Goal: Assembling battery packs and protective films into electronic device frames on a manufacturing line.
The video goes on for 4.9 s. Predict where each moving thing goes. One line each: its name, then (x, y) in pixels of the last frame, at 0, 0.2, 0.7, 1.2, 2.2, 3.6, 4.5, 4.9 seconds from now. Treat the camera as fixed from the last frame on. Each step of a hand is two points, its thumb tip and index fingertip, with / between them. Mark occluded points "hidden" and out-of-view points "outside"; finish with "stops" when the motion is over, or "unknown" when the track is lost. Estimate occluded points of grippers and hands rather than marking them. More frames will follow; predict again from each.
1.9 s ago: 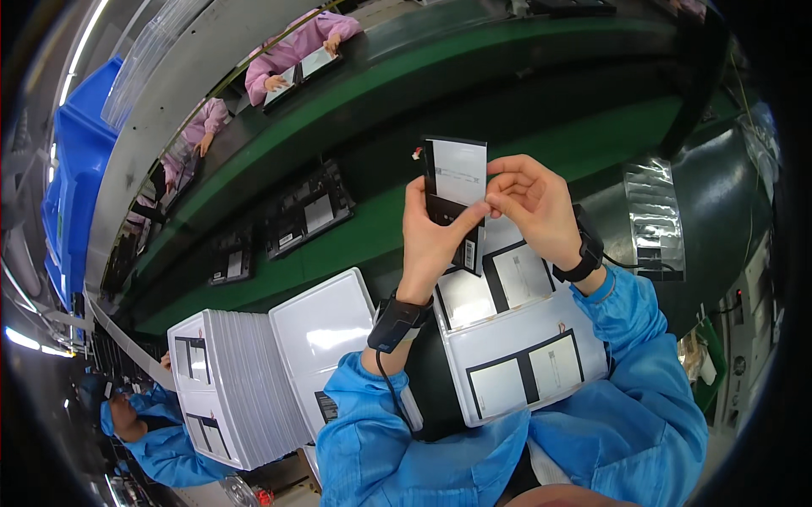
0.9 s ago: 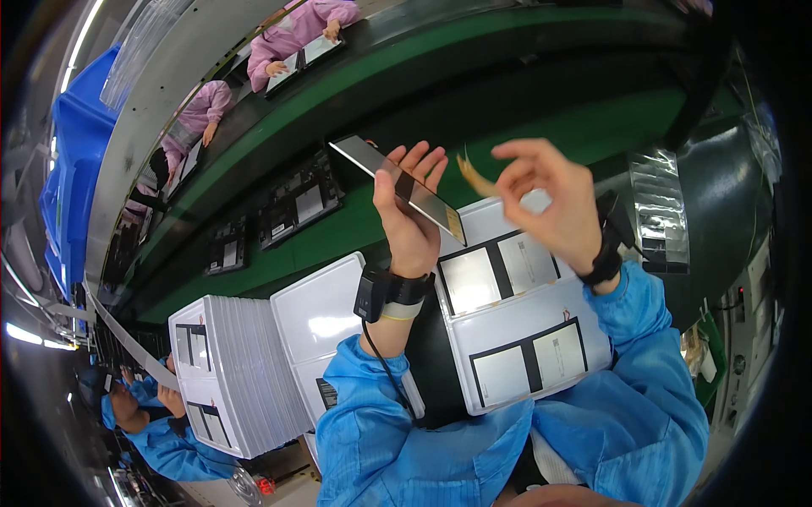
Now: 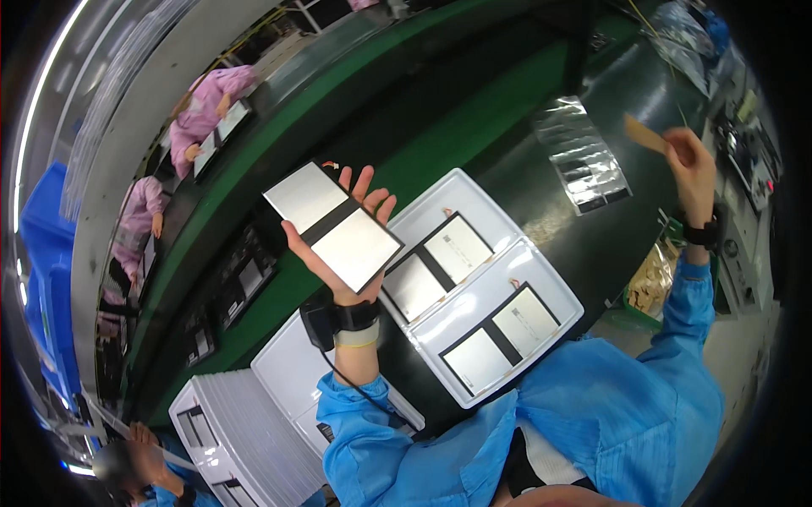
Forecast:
silver and black battery pack: (332, 226) (357, 223) (488, 160) (516, 166) stops
clear film sheet with black tape strips: (581, 155) (581, 155) (581, 155) (575, 158) (558, 260) (583, 164) stops
black tape strip: hidden hidden hidden hidden (534, 262) (451, 243) (445, 233) (441, 235)
left hand: (280, 225)/(348, 172) (309, 210)/(378, 172) (466, 127)/(512, 142) (496, 140)/(466, 134) (529, 247)/(535, 244) (436, 270)/(426, 248) (430, 270)/(424, 253) (429, 270)/(424, 252)
right hand: (667, 149)/(665, 141) (695, 235)/(696, 232) (647, 172)/(649, 167) (585, 179)/(606, 167) (582, 250)/(558, 231) (462, 225)/(456, 200) stops

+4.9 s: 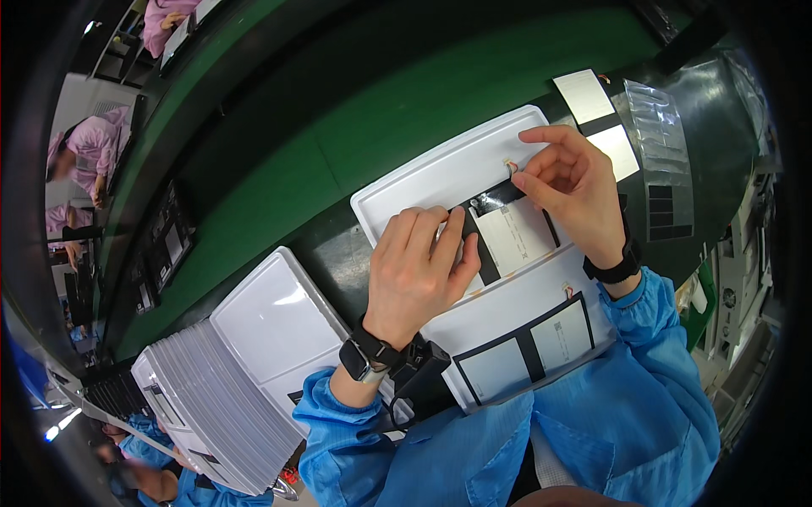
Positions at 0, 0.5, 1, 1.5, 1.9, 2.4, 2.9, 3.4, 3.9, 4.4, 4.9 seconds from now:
clear film sheet with black tape strips: (661, 160) (661, 160) (661, 160) (661, 160) (661, 160) (661, 169) (678, 171) (635, 261) (638, 246) (641, 250) (651, 135)
black tape strip: hidden hidden hidden hidden hidden hidden hidden hidden hidden (612, 302) (592, 234)
left hand: (461, 238)/(461, 214) (465, 242)/(470, 212) (468, 249)/(479, 213) (466, 245)/(478, 211) (465, 238)/(475, 209) (458, 230)/(469, 206) (644, 286)/(676, 234) (605, 283)/(617, 251) (603, 272)/(602, 249) (604, 271)/(604, 249) (505, 224)/(537, 195)
right hand: (520, 181)/(523, 142) (520, 180)/(523, 144) (518, 184)/(525, 142) (534, 184)/(533, 133) (564, 221)/(556, 179) (665, 215)/(684, 215) (707, 268)/(703, 255) (646, 288)/(642, 279) (632, 279)/(640, 274) (637, 282)/(649, 278) (697, 232)/(705, 225)

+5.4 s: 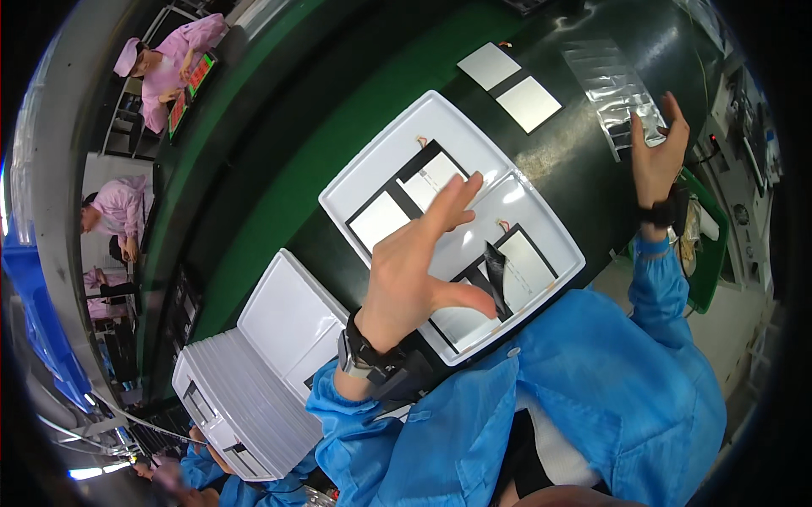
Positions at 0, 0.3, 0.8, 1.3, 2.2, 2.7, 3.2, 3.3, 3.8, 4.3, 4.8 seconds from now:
black tape strip: (496, 276) (497, 284) (491, 253) (488, 252) (492, 247) stops
white plastic tray holding two batteries: (450, 228) (450, 228) (450, 228) (450, 228) (450, 228) (450, 228) (450, 228) (445, 227) (456, 219) (409, 231) (234, 415)
left hand: (490, 329)/(453, 172) (488, 317)/(473, 202) (476, 294)/(479, 272) (477, 296)/(478, 273) (482, 293)/(485, 264) (479, 293)/(484, 264) (453, 305)/(439, 272) (427, 308)/(391, 276) (426, 307)/(387, 284) (372, 316)/(321, 292) (227, 440)/(219, 433)
right hand: (638, 120)/(665, 99) (509, 281)/(489, 244) (501, 249)/(502, 216) (500, 250)/(502, 217) (503, 248)/(508, 212) (534, 216)/(538, 169) (518, 229)/(523, 166) (523, 226)/(522, 166) (543, 191)/(523, 160) (523, 194)/(494, 126) (265, 413)/(241, 397)

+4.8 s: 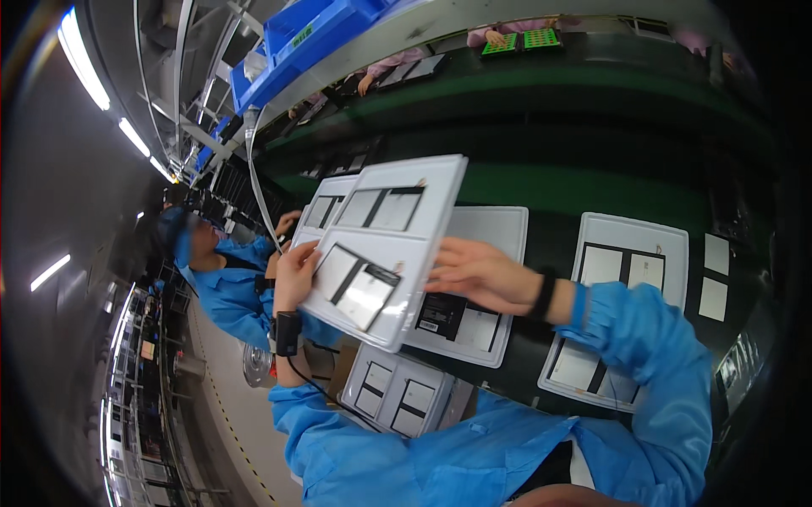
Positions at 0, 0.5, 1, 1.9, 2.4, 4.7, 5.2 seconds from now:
silver and black battery pack: (716, 276) (716, 276) (716, 276) (707, 292) (681, 217) (739, 199) (737, 202)
white plastic tray holding two batteries: (374, 247) (333, 236) (391, 212) stops
black device frame: hidden hidden (720, 189) (720, 189) (720, 189) (668, 180) (668, 184)
left hand: (318, 252)/(317, 241) (288, 246)/(286, 238) (320, 214)/(323, 201) (662, 285)/(668, 278) (660, 266)/(669, 210) (662, 189)/(652, 166) (661, 194)/(658, 185)
right hand: (444, 273)/(418, 245) (502, 364)/(467, 338) (660, 356)/(651, 337) (703, 313)/(719, 305) (686, 238)/(694, 209) unknown

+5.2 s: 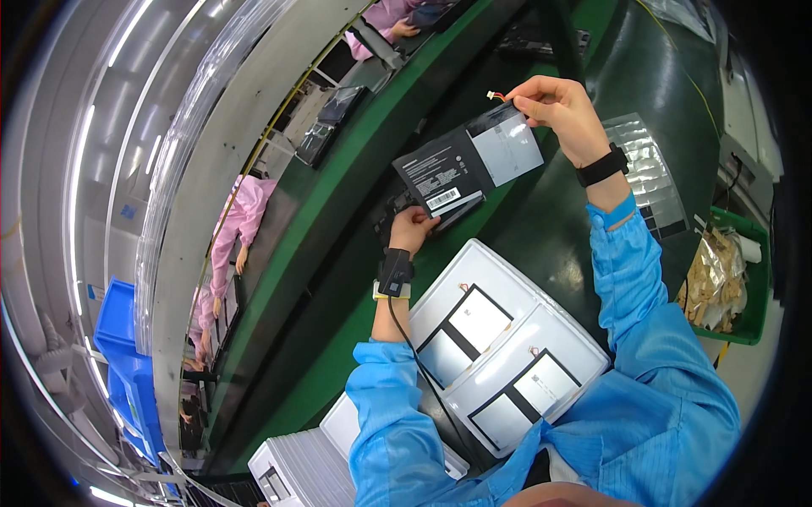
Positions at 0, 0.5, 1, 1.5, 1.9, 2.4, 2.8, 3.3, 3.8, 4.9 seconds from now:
silver and black battery pack: (468, 162) (420, 193) (415, 225) (412, 232) (409, 239) (408, 243) (403, 247) (375, 251) (341, 307) (341, 307)
clear film sheet with black tape strips: (647, 175) (647, 175) (647, 175) (647, 175) (647, 175) (647, 175) (647, 175) (647, 175) (629, 179) (505, 275)
black device frame: (425, 213) (410, 214) (409, 224) (407, 228) (401, 233) (397, 236) (392, 243) (370, 248) (338, 301) (338, 301)
left hand: (434, 219)/(426, 214) (408, 239)/(406, 232) (414, 263)/(375, 213) (411, 267)/(383, 224) (409, 271)/(383, 234) (415, 265)/(387, 235) (417, 265)/(385, 237) (388, 269)/(354, 252) (420, 331)/(419, 305) (490, 295)/(486, 276)
right hand: (514, 100)/(507, 98) (441, 147)/(438, 144) (433, 182)/(429, 180) (439, 221)/(429, 191) (440, 244)/(426, 198) (437, 248)/(420, 215) (443, 250)/(421, 223) (451, 241)/(439, 219) (650, 215)/(679, 185) (505, 278)/(488, 279)

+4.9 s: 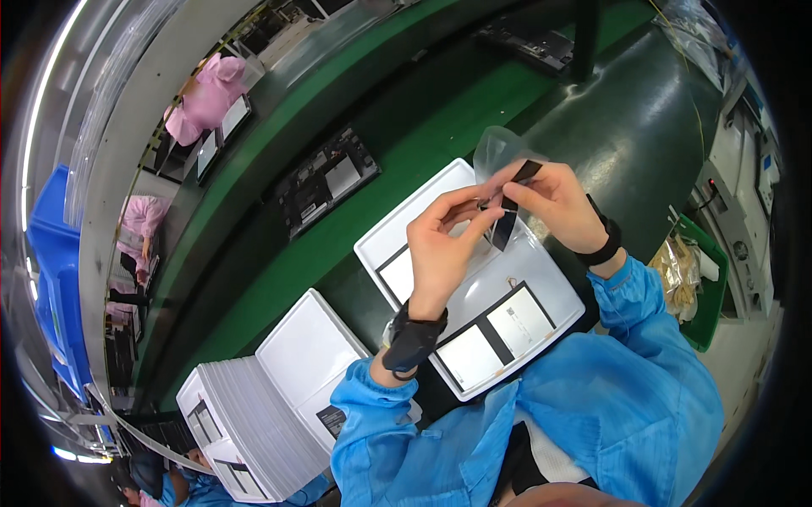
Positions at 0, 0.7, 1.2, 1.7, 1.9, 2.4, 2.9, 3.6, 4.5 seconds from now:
clear film sheet with black tape strips: (507, 190) (506, 191) (546, 159) (565, 157) stops
black tape strip: hidden (489, 221) (484, 247) (478, 276) (472, 235) (446, 222) stops
left hand: (488, 209)/(485, 190) (470, 203)/(473, 191) (365, 207)/(371, 170) (473, 312)/(425, 202) (446, 281)/(419, 237) (434, 271)/(427, 246) (435, 270)/(428, 241) (443, 272)/(431, 240) (438, 269)/(434, 236)
right hand: (509, 191)/(490, 189) (517, 185)/(499, 184) (592, 155)/(586, 140) (483, 266)/(463, 223) (474, 226)/(465, 190) (450, 210)/(453, 184) (450, 213)/(452, 185) (450, 221)/(450, 181) (466, 208)/(464, 163)

